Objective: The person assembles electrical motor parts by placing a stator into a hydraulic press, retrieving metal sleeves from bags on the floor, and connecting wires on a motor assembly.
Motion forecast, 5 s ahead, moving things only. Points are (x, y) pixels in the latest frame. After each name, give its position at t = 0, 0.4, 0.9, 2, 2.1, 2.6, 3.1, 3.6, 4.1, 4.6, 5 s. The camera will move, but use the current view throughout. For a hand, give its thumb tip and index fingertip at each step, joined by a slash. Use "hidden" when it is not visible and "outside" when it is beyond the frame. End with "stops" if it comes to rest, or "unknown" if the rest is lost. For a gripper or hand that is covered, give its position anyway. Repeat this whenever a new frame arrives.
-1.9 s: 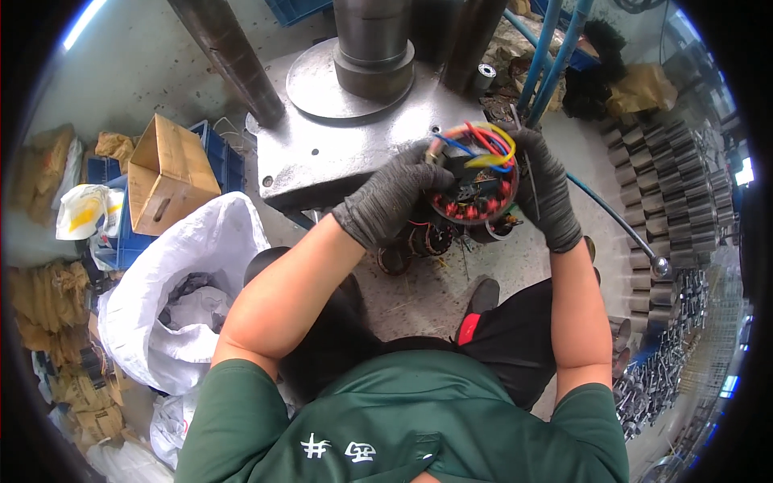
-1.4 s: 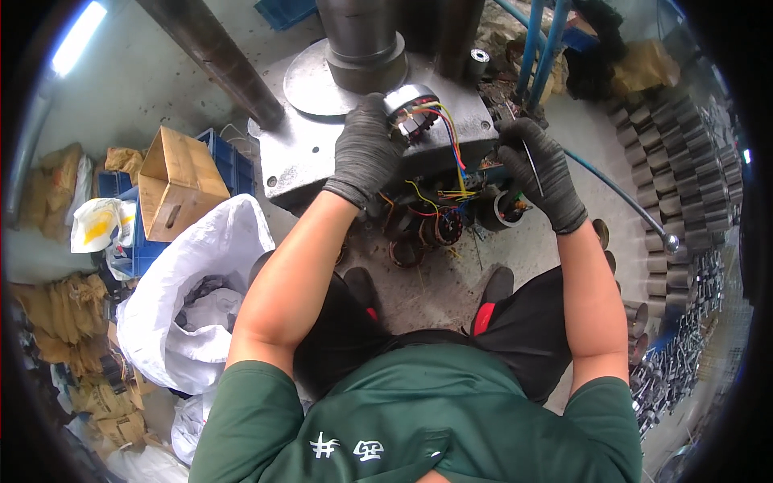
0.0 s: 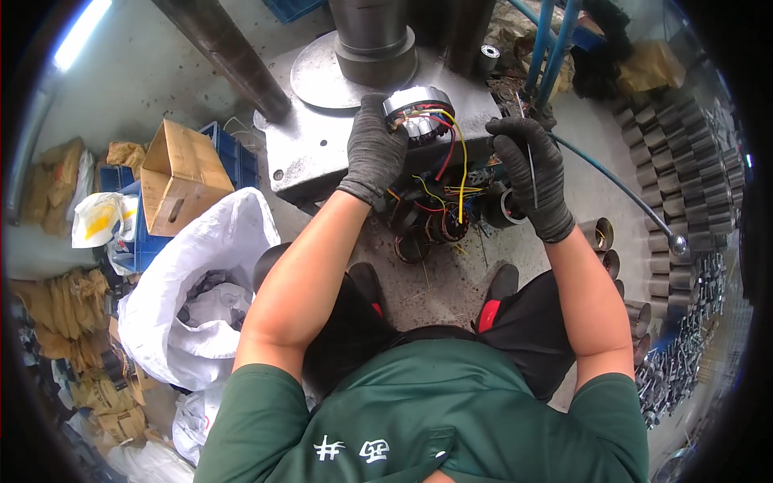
motor stator with red windings and colored wires: (418, 116) (397, 88) (384, 81) (440, 110) (438, 114) (426, 122) (407, 121) (410, 114) (415, 105) (428, 106) (430, 104)
thin metal pick tool: (530, 159) (514, 153) (436, 208) (515, 153) (532, 165) (484, 185) (465, 189) (467, 189) (469, 189) (499, 170) (521, 155)
left hand: (395, 121)/(383, 100) (404, 109)/(389, 80) (383, 107)/(378, 85) (430, 131)/(448, 120) (423, 130)/(449, 120) (405, 134)/(429, 132) (407, 129)/(424, 127) (411, 133)/(392, 123) (406, 120)/(416, 120) (423, 130)/(411, 112) (421, 122)/(425, 110)
right hand: (499, 142)/(498, 129) (490, 145)/(487, 126) (417, 191)/(406, 174) (484, 125)/(483, 118) (496, 124)/(488, 117) (462, 180)/(459, 162) (447, 162)/(446, 147) (483, 164)/(488, 158) (456, 174)/(455, 150) (456, 177)/(464, 160) (488, 140)/(479, 134)

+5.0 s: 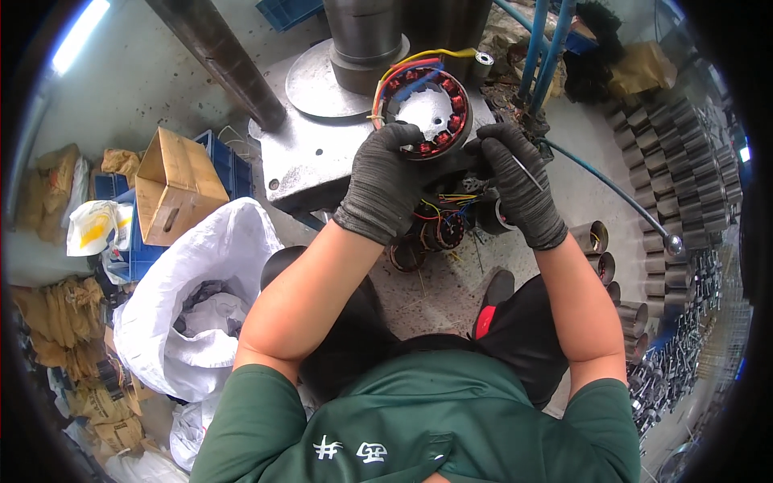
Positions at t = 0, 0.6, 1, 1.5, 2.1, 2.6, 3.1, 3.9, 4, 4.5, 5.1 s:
motor stator with red windings and colored wires: (425, 112) (430, 104) (448, 121) (423, 110) (422, 113) (421, 105) (423, 103) (419, 104) (419, 105) (443, 115) (425, 109)
thin metal pick tool: (516, 162) (531, 174) (535, 177) (509, 188) (501, 185) (492, 179) (491, 191) (496, 186) (489, 183) (495, 192) (492, 189)
left hand: (416, 130)/(420, 118) (419, 133)/(399, 101) (432, 138)/(408, 101) (419, 132)/(422, 123) (423, 136)/(421, 128) (429, 136)/(413, 114) (424, 133)/(405, 105) (425, 132)/(414, 106) (426, 135)/(410, 107) (439, 148)/(419, 111) (427, 138)/(417, 103)
right hand: (482, 148)/(473, 141) (512, 164)/(500, 147) (507, 175)/(487, 167) (498, 177)/(476, 167) (481, 171)/(468, 163) (482, 175)/(473, 163) (469, 175)/(459, 161) (477, 176)/(468, 163) (477, 176)/(469, 163) (469, 173)/(460, 162) (474, 181)/(464, 162)

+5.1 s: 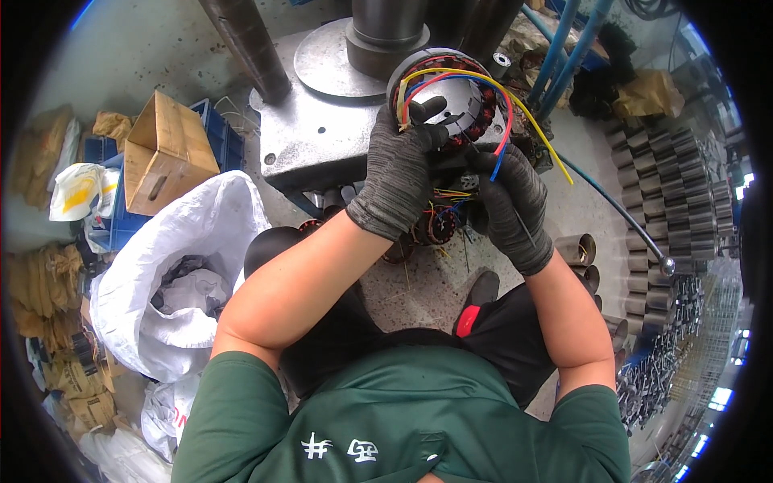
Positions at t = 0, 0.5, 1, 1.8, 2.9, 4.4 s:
motor stator with red windings and colored wires: (442, 99) (442, 100) (442, 102) (451, 103) (460, 117) (460, 119)
left hand: (440, 128)/(433, 92) (441, 128)/(435, 100) (443, 131)/(441, 105) (456, 137)/(436, 99) (450, 144)/(429, 108) (446, 139)/(427, 110)

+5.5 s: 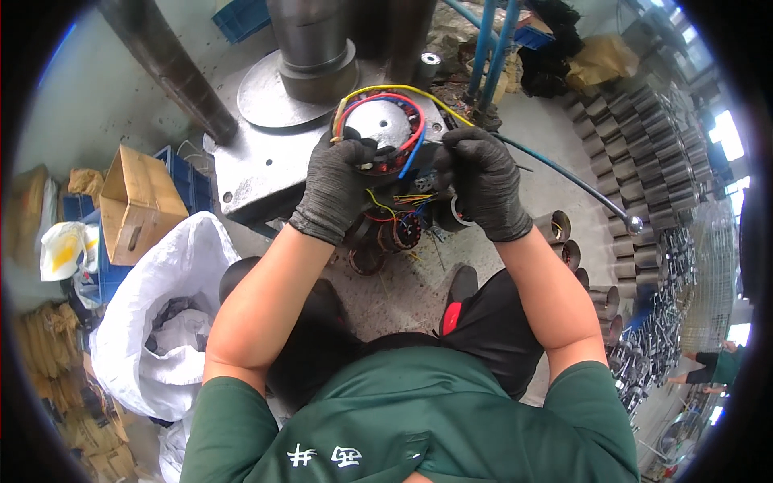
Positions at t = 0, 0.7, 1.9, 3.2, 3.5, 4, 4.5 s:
motor stator with red windings and colored wires: (380, 132) (373, 128) (320, 135) (403, 114) (381, 130) (417, 137) (422, 136)
left hand: (365, 151)/(368, 139) (356, 153)/(353, 142) (310, 145)/(298, 111) (374, 137)/(385, 127) (365, 136)/(372, 125) (400, 136)/(395, 112) (443, 196)/(418, 112)
right hand: (467, 145)/(447, 138) (462, 144)/(443, 141) (390, 129)/(405, 96) (428, 124)/(433, 93) (410, 129)/(398, 117) (485, 119)/(419, 99) (493, 109)/(417, 92)

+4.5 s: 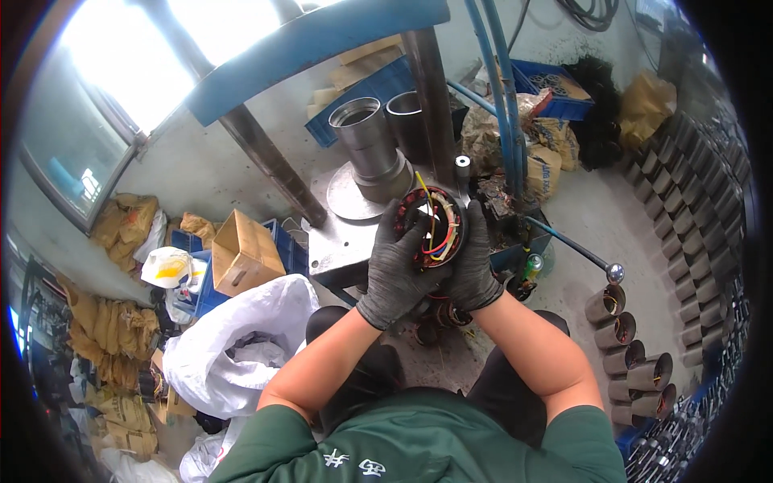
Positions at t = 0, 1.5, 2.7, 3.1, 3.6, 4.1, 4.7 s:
motor stator with red windings and colored wires: (430, 227) (350, 107) (358, 95) (369, 93) (368, 94) (350, 105) (350, 105)
cylindrical metal rotor core with spoked end: hidden hidden (135, 425) (135, 425) (135, 425) (135, 425) (159, 435)
left hand: (450, 269)/(425, 210) (377, 113)/(360, 101) (383, 93)/(348, 97) (382, 89)/(358, 89) (390, 119)/(370, 104) (183, 390)/(178, 379) (151, 452)/(146, 445)
right hand: (480, 200)/(428, 196) (482, 192)/(448, 195) (477, 202)/(449, 207) (480, 199)/(451, 205) (484, 205)/(457, 208) (463, 230)/(450, 223) (461, 221)/(451, 216)

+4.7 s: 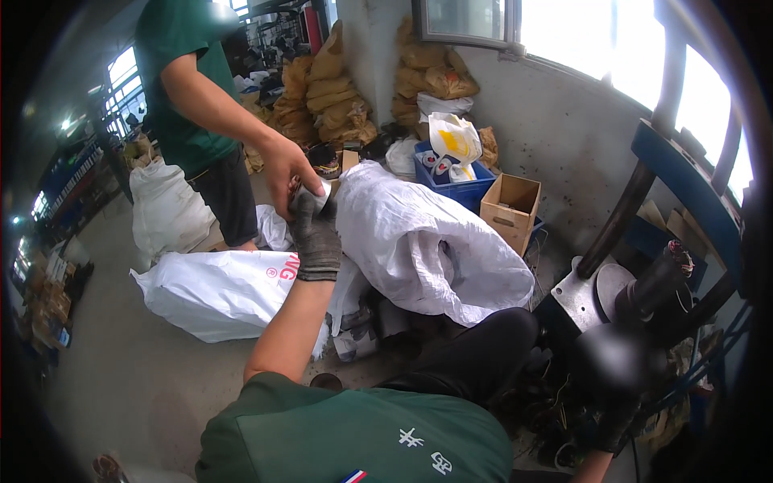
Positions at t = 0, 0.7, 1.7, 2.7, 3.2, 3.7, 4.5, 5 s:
cylindrical metal rotor core with spoked end: (314, 194) (448, 278) (558, 421) (570, 416) (556, 437) (559, 435) (545, 453) (542, 460)
left hand: (303, 195)/(300, 184) (467, 311)/(449, 252) (550, 432)/(570, 416) (569, 429)/(578, 413) (473, 343)/(469, 349) (498, 371)/(497, 364) (514, 365)/(513, 360) (525, 350)/(520, 362)
right hand: (627, 385)/(625, 375) (589, 390)/(590, 373) (565, 431)/(569, 415) (572, 426)/(569, 411) (574, 442)/(563, 431) (572, 440)/(563, 432) (561, 460)/(549, 452) (555, 469)/(543, 461)

